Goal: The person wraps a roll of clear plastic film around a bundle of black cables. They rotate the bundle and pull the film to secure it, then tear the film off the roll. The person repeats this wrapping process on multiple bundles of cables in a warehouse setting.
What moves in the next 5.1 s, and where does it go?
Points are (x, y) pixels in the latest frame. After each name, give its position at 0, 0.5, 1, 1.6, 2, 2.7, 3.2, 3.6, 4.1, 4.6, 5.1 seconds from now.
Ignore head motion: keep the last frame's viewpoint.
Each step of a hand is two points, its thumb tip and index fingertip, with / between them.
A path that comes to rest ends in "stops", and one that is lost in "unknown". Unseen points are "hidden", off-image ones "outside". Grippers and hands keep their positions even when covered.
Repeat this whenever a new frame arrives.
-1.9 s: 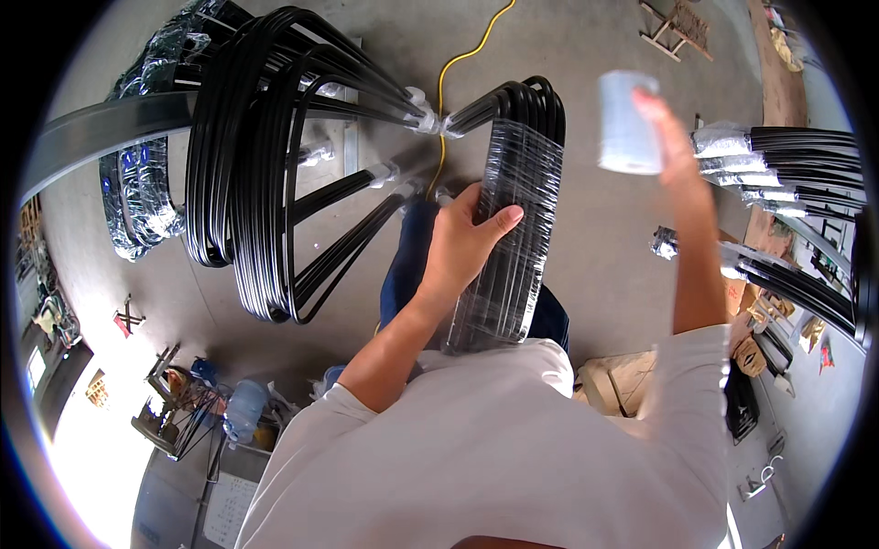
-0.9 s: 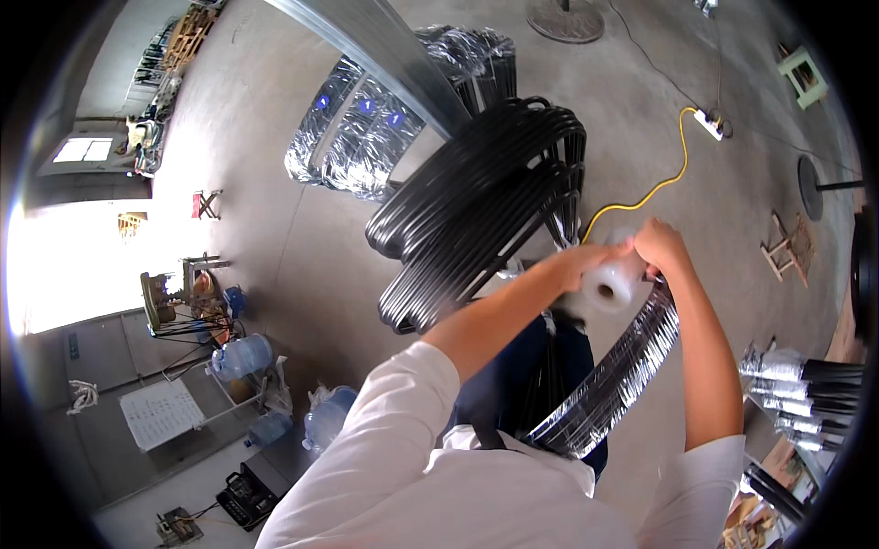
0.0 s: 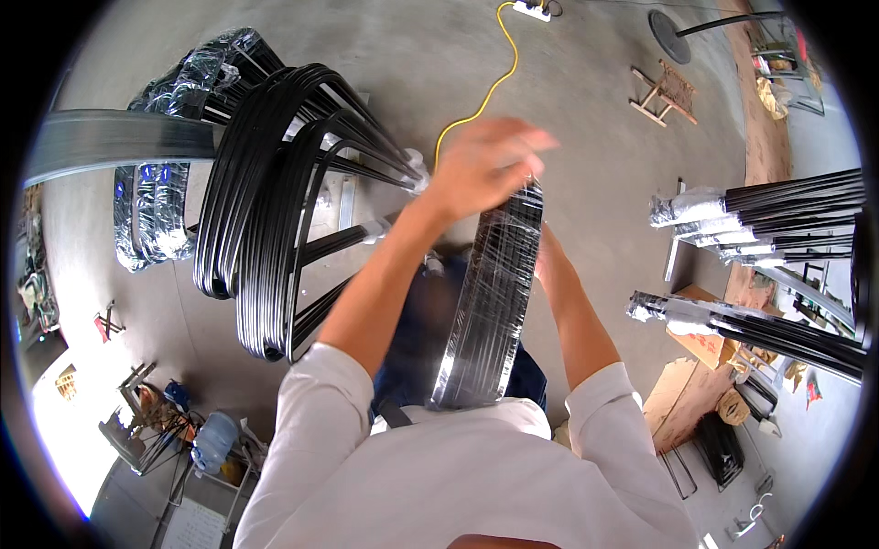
roll of clear plastic film: (500, 168) (550, 101) (406, 195) (428, 221) (484, 266) (516, 121) (500, 225) (514, 259) (579, 255) (609, 201) (592, 198)
film-wrapped bundle of black tubes: (494, 291) (518, 295) (466, 318) (466, 318) (466, 318) (520, 324) (514, 323) (514, 323) (522, 312) (504, 311) (484, 311)
left hand: (525, 181)/(527, 180) (487, 125)/(513, 140) (345, 150)/(399, 168) (413, 188)/(442, 190) (488, 239)/(474, 248) (513, 172)/(546, 182) (432, 201)/(469, 215) (504, 236)/(530, 240) (556, 224)/(566, 217) (508, 187)/(544, 192) (506, 180)/(541, 186)
right hand: (516, 208)/(501, 214) (521, 59)/(517, 72) (369, 170)/(385, 162) (530, 135)/(522, 147) (514, 236)/(495, 242) (486, 95)/(493, 108) (457, 247)/(462, 222) (583, 217)/(578, 222) (588, 221)/(560, 220) (650, 186)/(584, 172) (646, 191)/(561, 159)

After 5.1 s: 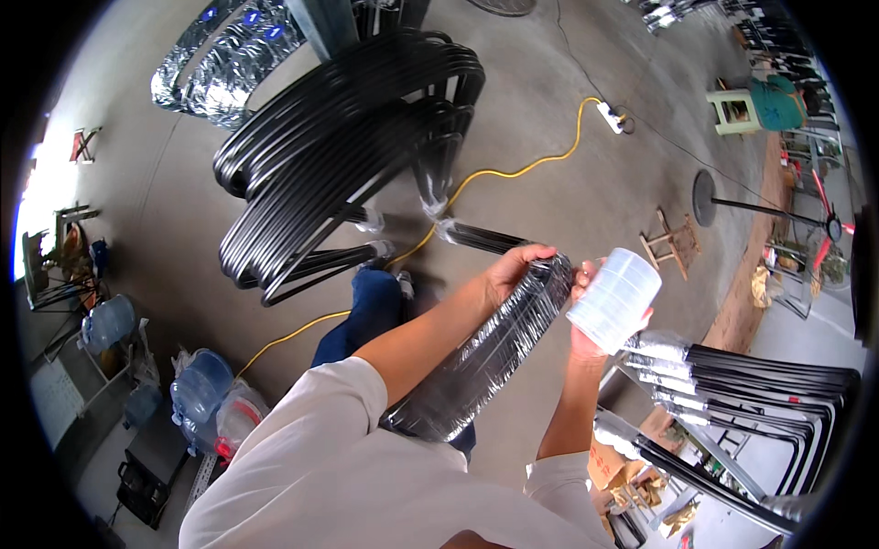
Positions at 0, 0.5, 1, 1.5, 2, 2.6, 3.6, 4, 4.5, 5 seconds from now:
roll of clear plastic film: (614, 299) (651, 362) (468, 424) (479, 351) (374, 513) (193, 487) (102, 162) (196, 56) (258, 53) (149, 319)
film-wrapped bundle of black tubes: (494, 346) (482, 340) (440, 321) (422, 355) (303, 501) (165, 478) (93, 175) (209, 59) (269, 49) (268, 69)
left hand: (552, 249)/(574, 269) (535, 222)/(570, 248) (398, 392)/(394, 370) (393, 329)/(426, 346) (294, 486)/(304, 465) (159, 470)/(175, 462) (85, 159)/(110, 173) (196, 69)/(214, 76) (259, 57)/(266, 72) (236, 85)/(264, 76)
right hand: (657, 314)/(605, 258) (694, 390)/(659, 302) (519, 432)/(465, 379) (525, 365)/(501, 320) (423, 532)/(376, 493) (197, 497)/(177, 465) (93, 146)/(116, 129) (197, 35)/(222, 29) (257, 37)/(287, 35) (156, 348)/(169, 294)

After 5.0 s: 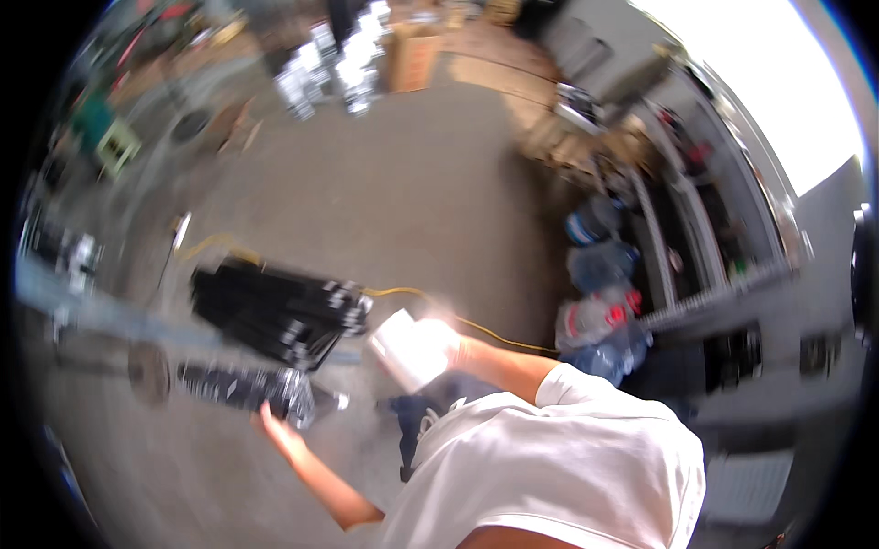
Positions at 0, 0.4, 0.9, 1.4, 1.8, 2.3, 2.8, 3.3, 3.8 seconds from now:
roll of clear plastic film: (408, 350) (549, 311) (673, 300) (693, 232) (723, 197) (722, 192) (687, 193) (614, 168) (472, 224)
roll of blue stickers with white backing strip: hidden hidden (748, 144) (748, 144) (748, 144) (737, 150) (711, 124) (640, 208) (630, 375)
left hand: (264, 404)/(257, 399) (551, 258)/(548, 236) (783, 268)/(809, 231) (739, 165)/(741, 162) (728, 161)/(731, 159) (739, 154)/(740, 152) (708, 136)/(705, 130) (602, 227)/(601, 230) (597, 395)/(588, 411)
right hand: (414, 327)/(380, 343) (561, 296)/(520, 293) (685, 306)/(664, 283) (704, 241)/(691, 222) (739, 205)/(729, 190) (734, 199)/(728, 189) (696, 186)/(682, 182) (613, 154)/(591, 152) (467, 224)/(425, 207)

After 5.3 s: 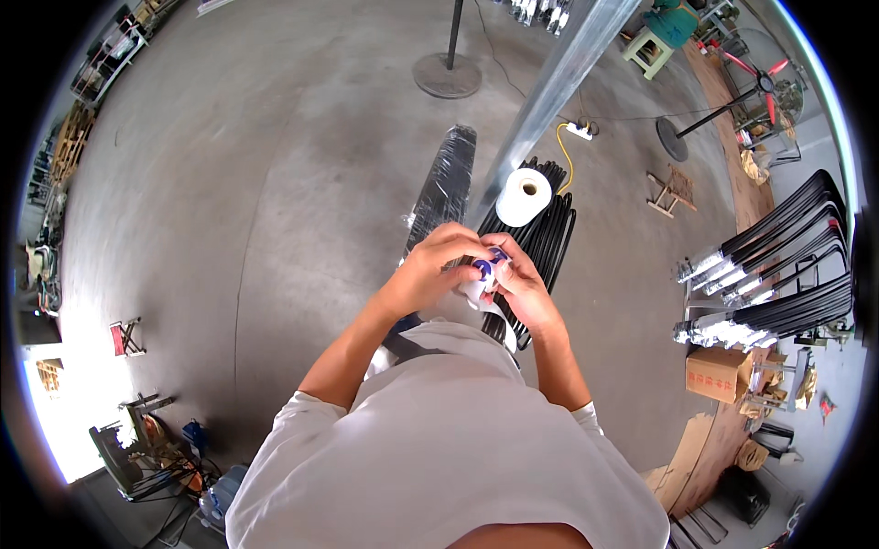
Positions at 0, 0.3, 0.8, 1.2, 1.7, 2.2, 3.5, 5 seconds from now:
roll of clear plastic film: (523, 196) (523, 196) (523, 196) (523, 196) (523, 196) (523, 196) (523, 196) (587, 322)
bundle of bent black tubes: (543, 247) (543, 247) (543, 247) (543, 247) (543, 247) (543, 247) (543, 247) (541, 271)
roll of blue stickers with white backing strip: (486, 269) (477, 269) (479, 278) (482, 286) (500, 289) (747, 129) hidden hidden
left hand: (475, 277)/(490, 254) (467, 275)/(476, 258) (462, 272)/(460, 265) (449, 190)/(445, 188) (439, 183)/(414, 175) (578, 224)/(592, 172) (467, 205)/(477, 197) (511, 310)/(507, 309)
right hand: (503, 256)/(482, 247) (486, 266)/(476, 255) (481, 267)/(475, 268) (480, 273)/(475, 278) (492, 278)/(495, 272) (722, 147)/(759, 92) (638, 220)/(639, 176) (613, 316)/(589, 300)

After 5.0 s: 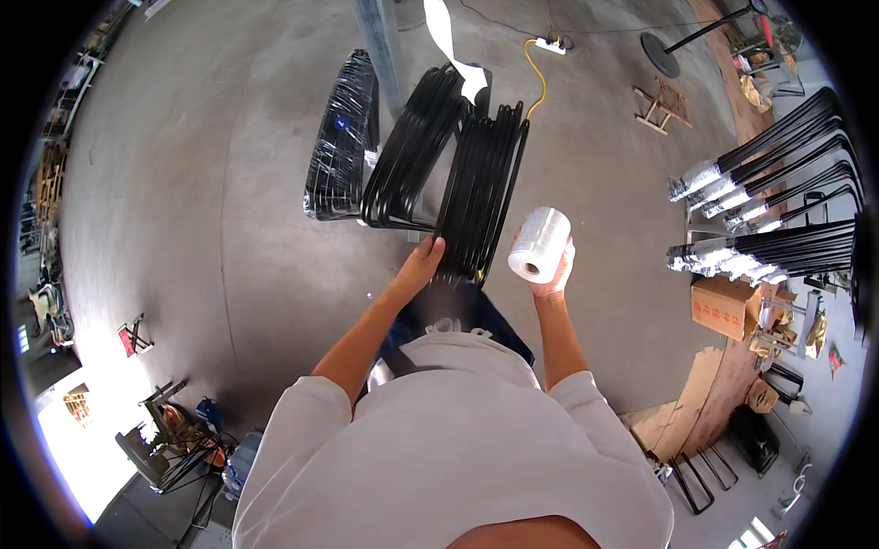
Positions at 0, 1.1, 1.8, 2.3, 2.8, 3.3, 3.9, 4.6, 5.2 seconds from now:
roll of clear plastic film: (540, 244) (597, 158) (590, 149) (591, 143) (602, 154) (610, 159) (614, 146) (573, 194) (563, 222)
bundle of bent black tubes: (481, 189) (517, 221) stops
left hand: (441, 238)/(444, 237) (553, 141)/(557, 126) (553, 132)/(550, 130) (550, 113)/(545, 116) (559, 127)/(559, 123) (563, 126)/(564, 120) (551, 104)/(553, 99) (501, 190)/(512, 194) (500, 237)/(504, 241)
right hand: (571, 236)/(542, 218) (622, 148)/(581, 136) (614, 132)/(576, 128) (626, 133)/(588, 124) (629, 147)/(586, 134) (642, 156)/(597, 139) (639, 142)/(605, 132) (588, 183)/(563, 185) (570, 209)/(548, 212)

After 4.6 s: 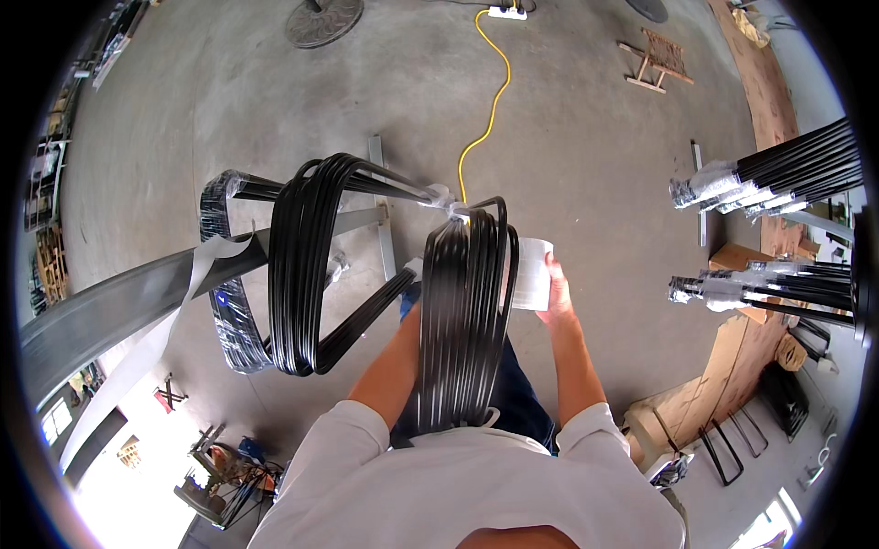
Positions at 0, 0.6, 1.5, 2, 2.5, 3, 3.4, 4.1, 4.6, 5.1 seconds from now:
roll of clear plastic film: (532, 274) (524, 304) (521, 363) (514, 347) (522, 250) (537, 201) (539, 180) (513, 175) (484, 199) (469, 195)
bundle of bent black tubes: (464, 316) (464, 317) (473, 297) (463, 290) (444, 293) (453, 315) (467, 314) (495, 329) (484, 341) (484, 341)
left hand: (450, 261)/(465, 261) (449, 334)/(458, 330) (433, 342)/(445, 342) (424, 329)/(438, 325) (416, 232)/(420, 231) (407, 194)/(409, 199) (453, 190)/(448, 183) (485, 213)/(484, 212) (459, 161)/(480, 186) (445, 167)/(467, 177)
right hand: (553, 255)/(524, 248) (532, 288)/(511, 281) (544, 349)/(515, 335) (545, 330)/(507, 322) (559, 235)/(516, 225) (562, 185)/(534, 181) (549, 149)/(525, 161) (506, 135)/(504, 150) (465, 160)/(475, 182) (467, 290)/(455, 267)

